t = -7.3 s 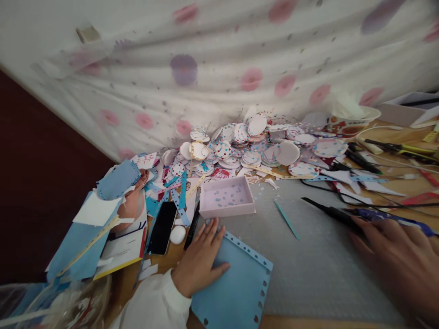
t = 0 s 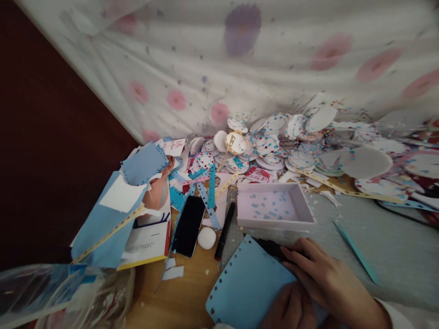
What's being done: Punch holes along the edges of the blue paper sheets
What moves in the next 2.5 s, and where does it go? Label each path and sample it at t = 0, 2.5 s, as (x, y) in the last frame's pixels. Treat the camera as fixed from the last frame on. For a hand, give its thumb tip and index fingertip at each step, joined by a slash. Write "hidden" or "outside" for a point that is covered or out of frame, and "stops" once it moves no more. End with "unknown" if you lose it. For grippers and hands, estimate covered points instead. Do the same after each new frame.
blue paper sheet with punched edges: (257, 291) outside
left hand: outside/(307, 294) (240, 306)/(255, 298)
right hand: (289, 263)/(280, 253) (382, 312)/(354, 283)

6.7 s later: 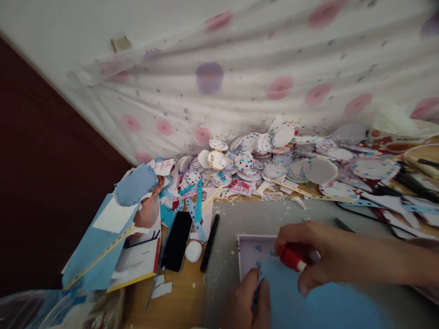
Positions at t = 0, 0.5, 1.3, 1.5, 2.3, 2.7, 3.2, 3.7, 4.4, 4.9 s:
blue paper sheet with punched edges: (312, 302) (315, 302) (314, 305) (314, 305) (315, 306) (314, 309) (304, 310) (303, 302) (298, 303) (297, 307)
small red hole punch: (292, 257) (285, 260) (285, 257) (281, 261) (275, 264) (277, 264) (271, 263) (269, 253) (276, 258) (272, 259)
left hand: (263, 276)/(265, 273) (267, 277)/(276, 276) (266, 277)/(274, 277) (267, 280)/(273, 274) (262, 276)/(271, 275) (265, 278)/(273, 286) (303, 301)/(269, 268) (294, 282)/(270, 264) (264, 266)/(253, 282) (298, 285)/(272, 268)
right hand: (298, 297)/(288, 270) (286, 295)/(289, 272) (296, 295)/(286, 266) (294, 299)/(281, 266) (283, 290)/(275, 274) (276, 274)/(273, 266) (275, 274)/(273, 272) (271, 264)/(272, 263) (273, 270)/(278, 266) (284, 271)/(276, 271)

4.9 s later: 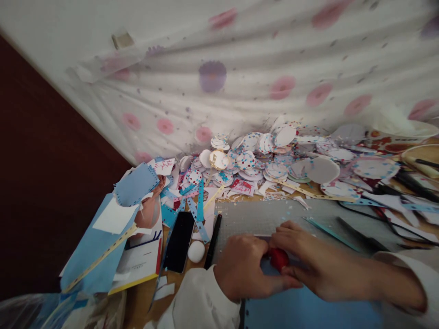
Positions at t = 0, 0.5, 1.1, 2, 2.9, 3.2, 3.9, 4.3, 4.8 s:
blue paper sheet with punched edges: (305, 306) (303, 301) (299, 307) (298, 301) (294, 306) (293, 304) (289, 301) (289, 303) (291, 307)
small red hole punch: (279, 259) (278, 255) (281, 262) (281, 259) (281, 260) (277, 259) (290, 251) (292, 258) (289, 267)
left hand: (306, 285)/(278, 268) (282, 275)/(267, 274) (299, 301)/(270, 262) (280, 276)/(264, 273) (309, 292)/(277, 262) (299, 296)/(271, 261) (274, 285)/(266, 280) (274, 282)/(270, 280) (281, 280)/(277, 276)
right hand: (291, 271)/(283, 270) (276, 269)/(281, 264) (287, 274)/(282, 272) (283, 276)/(286, 270) (291, 272)/(276, 268) (284, 274)/(273, 267) (291, 264)/(281, 251) (294, 275)/(285, 260) (295, 286)/(286, 273)

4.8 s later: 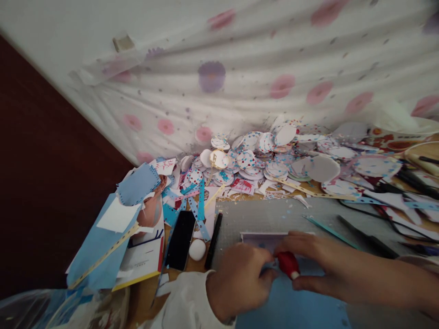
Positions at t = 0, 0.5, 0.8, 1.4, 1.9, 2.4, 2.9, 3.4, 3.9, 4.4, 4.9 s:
blue paper sheet with punched edges: (289, 303) (292, 303) (290, 305) (288, 298) (283, 299) (284, 303) (284, 300) (279, 296) (277, 302) (276, 298) (275, 299)
small red hole punch: (288, 264) (287, 261) (286, 261) (284, 260) (288, 260) (285, 261) (280, 255) (285, 257) (290, 259) (287, 260) (302, 248)
left hand: (280, 277)/(276, 273) (301, 294)/(276, 261) (316, 301)/(284, 263) (300, 295)/(273, 262) (288, 274)/(273, 266) (315, 298)/(279, 261) (305, 287)/(278, 257) (287, 281)/(271, 268) (313, 295)/(279, 259) (304, 287)/(279, 264) (280, 282)/(274, 276)
right hand: (293, 283)/(285, 270) (291, 273)/(285, 269) (293, 274)/(281, 269) (287, 275)/(283, 268) (288, 272)/(285, 267) (287, 271)/(279, 266) (288, 266)/(275, 259) unknown

